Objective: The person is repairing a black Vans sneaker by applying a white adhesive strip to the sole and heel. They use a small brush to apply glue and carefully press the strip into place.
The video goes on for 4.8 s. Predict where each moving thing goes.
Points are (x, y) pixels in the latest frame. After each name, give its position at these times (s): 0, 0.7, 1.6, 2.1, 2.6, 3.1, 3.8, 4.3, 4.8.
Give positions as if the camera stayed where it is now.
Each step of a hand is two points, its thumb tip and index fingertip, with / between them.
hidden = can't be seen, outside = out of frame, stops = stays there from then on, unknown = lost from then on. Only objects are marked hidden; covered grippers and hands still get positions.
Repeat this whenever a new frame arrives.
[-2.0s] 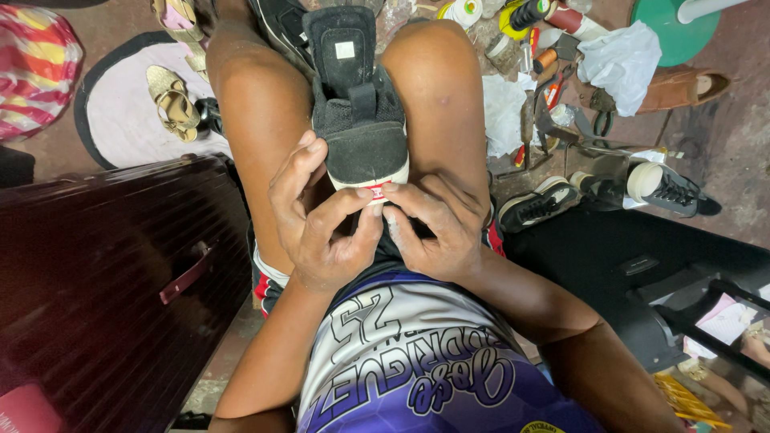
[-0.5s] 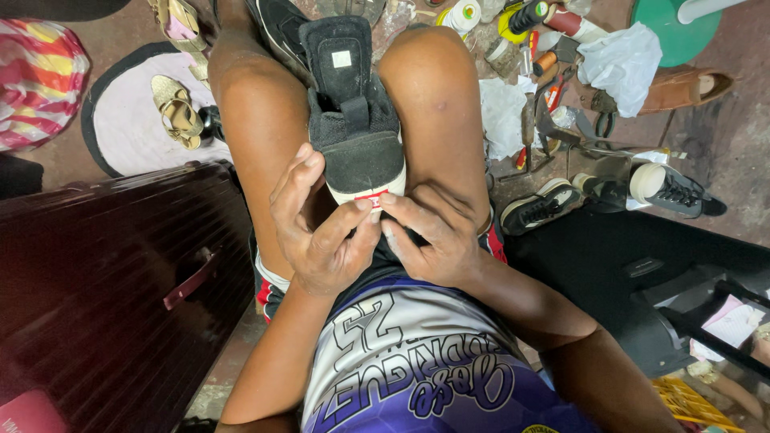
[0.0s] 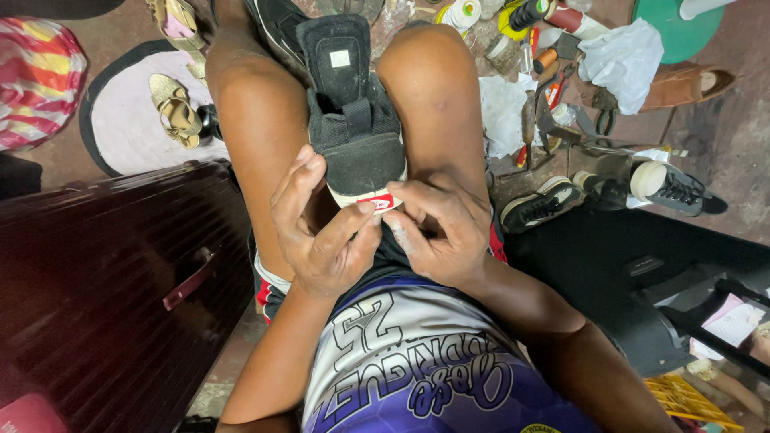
black Vans sneaker: (354, 125) (351, 124) (367, 111) (370, 61) (386, 76) (362, 90) (364, 90) (364, 91) (372, 84)
small red Vans heel label: (379, 203) (406, 200) (544, 128) (571, 110) (408, 145) (389, 152) (390, 155) (389, 155) (549, 95)
left hand: (380, 203)/(367, 204) (373, 201)/(324, 191) (381, 180)/(322, 105) (385, 131)/(341, 53) (406, 151)/(362, 68) (395, 159)/(343, 83) (399, 164)/(348, 84) (398, 161)/(347, 84) (390, 157)/(345, 75)
right hand: (388, 209)/(399, 184) (421, 201)/(427, 197) (561, 132)/(563, 128) (582, 114)/(589, 103) (428, 154)/(423, 137) (405, 157)/(405, 135) (404, 160)/(406, 138) (404, 161)/(406, 139) (565, 103)/(574, 90)

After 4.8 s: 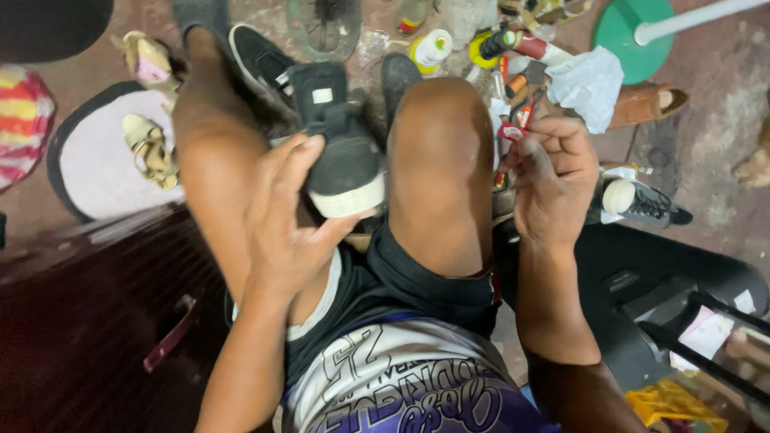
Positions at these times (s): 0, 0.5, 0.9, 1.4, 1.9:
black Vans sneaker: (337, 147) (338, 122) (341, 103) (330, 131) (327, 146)
small red Vans heel label: (511, 132) (516, 115) (503, 78) (513, 41) (509, 45)
left hand: (364, 209)/(309, 145) (364, 171)/(313, 97) (373, 158)/(322, 83) (361, 177)/(305, 117) (353, 193)/(301, 141)
right hand: (527, 139)/(534, 127) (524, 124)/(525, 117) (507, 83)/(510, 84) (520, 39)/(519, 43) (517, 46)/(517, 42)

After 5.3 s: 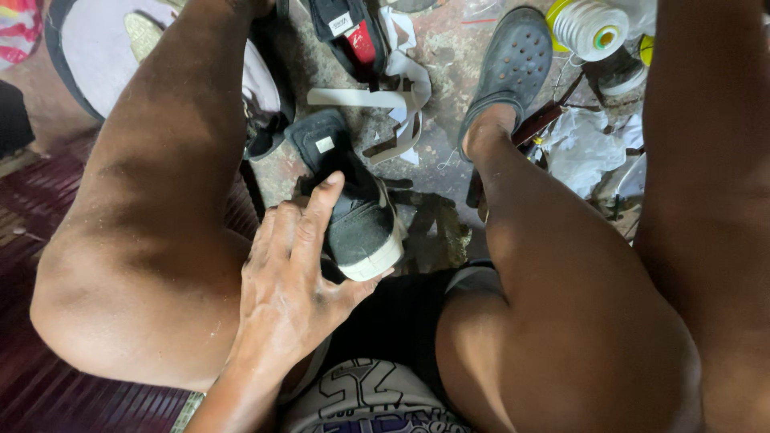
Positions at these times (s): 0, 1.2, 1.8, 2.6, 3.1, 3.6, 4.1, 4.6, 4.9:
black Vans sneaker: (346, 202) (337, 197) (389, 136) (418, 173) (418, 173) (418, 173) (418, 173) hidden hidden
black Vans sneaker: (346, 30) (346, 30) (346, 30) (359, 20) (402, 197) outside outside outside outside
small red Vans heel label: hidden hidden hidden (592, 151) (759, 284) outside outside outside outside
left hand: (374, 269)/(330, 171) (391, 279)/(374, 173) (451, 196)/(431, 127) (382, 66)/(369, 55) (394, 228)/(394, 191) outside outside outside outside
right hand: outside/(429, 5) outside (588, 129)/(580, 125) (607, 151)/(602, 142) outside outside outside outside outside

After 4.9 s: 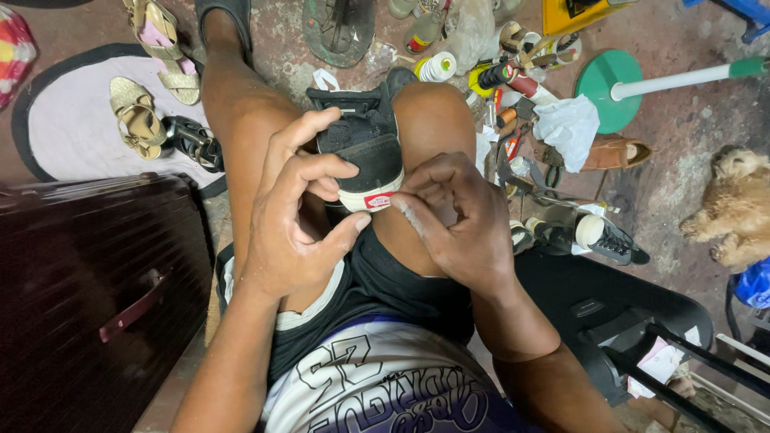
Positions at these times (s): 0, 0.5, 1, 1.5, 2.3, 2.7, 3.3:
left hand: (366, 217)/(346, 167) (369, 211)/(351, 180) (368, 211)/(350, 177) (370, 213)/(318, 178) (362, 210)/(305, 147) (368, 212)/(310, 148) (374, 213)/(317, 164)
right hand: (397, 199)/(416, 186) (396, 200)/(419, 180) (390, 206)/(402, 187) (387, 205)/(401, 186) (382, 198)/(400, 182) (381, 202)/(398, 187) (389, 210)/(398, 193)

